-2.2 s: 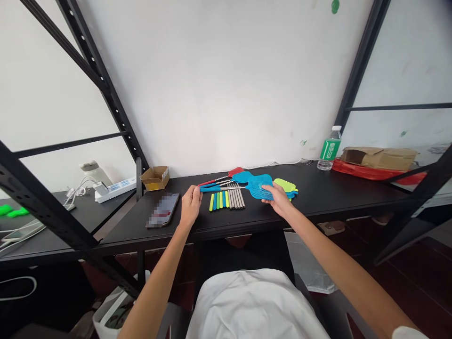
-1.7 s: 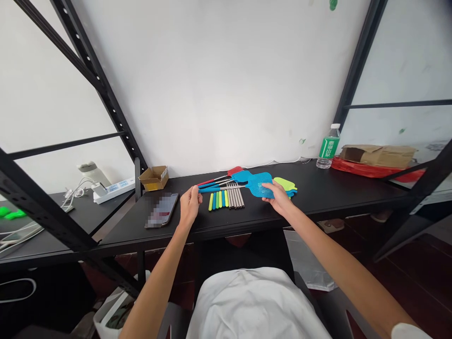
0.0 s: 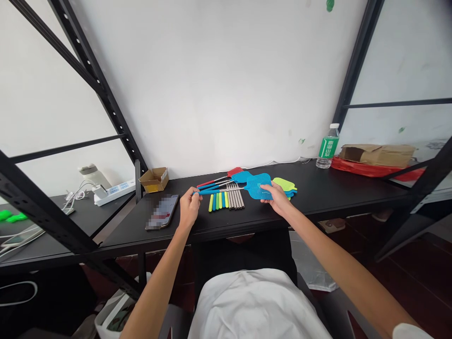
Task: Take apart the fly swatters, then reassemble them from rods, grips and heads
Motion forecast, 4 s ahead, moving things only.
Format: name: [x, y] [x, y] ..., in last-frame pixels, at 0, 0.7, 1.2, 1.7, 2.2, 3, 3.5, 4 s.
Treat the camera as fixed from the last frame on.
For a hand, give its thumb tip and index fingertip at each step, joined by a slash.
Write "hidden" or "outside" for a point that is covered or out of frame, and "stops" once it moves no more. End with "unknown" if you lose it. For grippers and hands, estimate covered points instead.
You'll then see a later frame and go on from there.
left hand: [198, 194]/[200, 198] [197, 189]/[198, 203] [198, 191]/[202, 198] [200, 191]/[203, 197] [205, 191]/[203, 204] [207, 193]/[206, 198] [210, 194]/[208, 203] [214, 199]/[210, 206]

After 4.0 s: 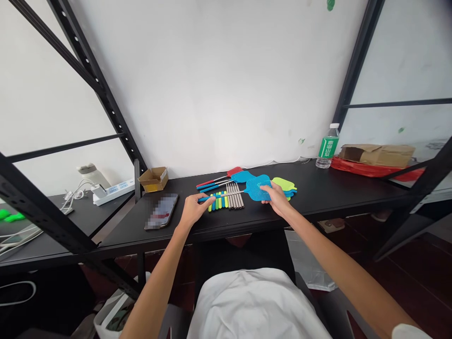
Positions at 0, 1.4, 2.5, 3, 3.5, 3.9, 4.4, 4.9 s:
blue fly swatter: [242, 191] [242, 191] [243, 201] [238, 187] [237, 186] [237, 186] [238, 186] [234, 184]
left hand: [214, 199]/[209, 206] [213, 198]/[208, 206] [201, 191]/[194, 206] [197, 190]/[193, 207] [199, 191]/[194, 207] stops

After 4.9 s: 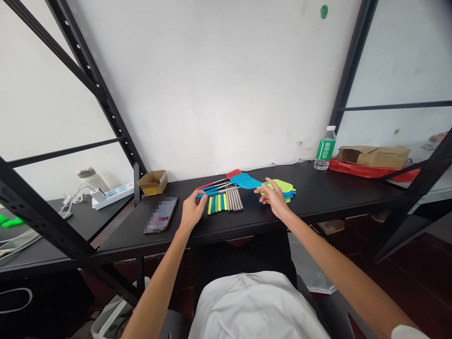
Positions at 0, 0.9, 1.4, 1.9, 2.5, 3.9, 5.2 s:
silver metal rod: [239, 199] [239, 199] [239, 199] [239, 199] [240, 198] [247, 196] [246, 185]
right hand: [261, 183]/[264, 179] [258, 189]/[258, 182] [256, 191]/[253, 190] [247, 204]/[239, 200] [245, 206]/[242, 208] [255, 196]/[253, 197] [257, 189]/[256, 189]

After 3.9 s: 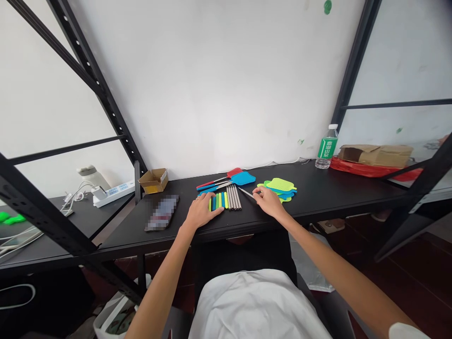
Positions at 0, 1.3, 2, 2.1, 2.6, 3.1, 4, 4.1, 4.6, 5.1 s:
silver metal rod: [248, 194] [246, 184] [247, 184] [248, 184] [253, 186] [251, 189] [251, 188] [249, 189] stops
left hand: [222, 207]/[215, 198] [237, 210]/[236, 194] [245, 215]/[245, 201] [244, 214]/[245, 202] [245, 214]/[242, 203] stops
right hand: [255, 195]/[254, 195] [258, 188]/[256, 188] [258, 187]/[257, 188] [257, 186]/[257, 188] [262, 185]/[258, 186] [261, 184]/[258, 187] [261, 182]/[256, 186] [256, 186]/[252, 188] [253, 191]/[250, 189] [252, 193]/[249, 191]

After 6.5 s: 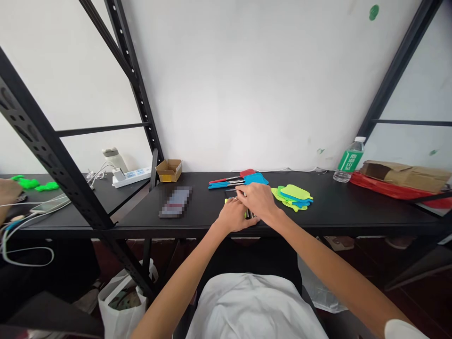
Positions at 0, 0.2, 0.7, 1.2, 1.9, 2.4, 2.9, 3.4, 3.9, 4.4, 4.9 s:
silver metal rod: [239, 190] [257, 190] [250, 189] [253, 187] [293, 170] [309, 172] [286, 178] [278, 185] stops
left hand: [258, 219]/[252, 209] [260, 220]/[255, 207] [260, 220]/[255, 207] [260, 219]/[255, 207] [258, 212]/[257, 199] [261, 210]/[258, 200] [234, 207]/[228, 193] [231, 212]/[230, 191] [216, 202]/[226, 195] [220, 199]/[224, 200] [222, 201]/[219, 207]
right hand: [241, 190]/[241, 194] [260, 189]/[257, 189] [252, 190]/[250, 190] [258, 186]/[256, 185] [302, 174]/[303, 175] [293, 177]/[294, 174] [271, 185]/[270, 185] [264, 194]/[263, 195] [263, 195]/[263, 194] [267, 191]/[264, 193] [267, 192]/[270, 191]

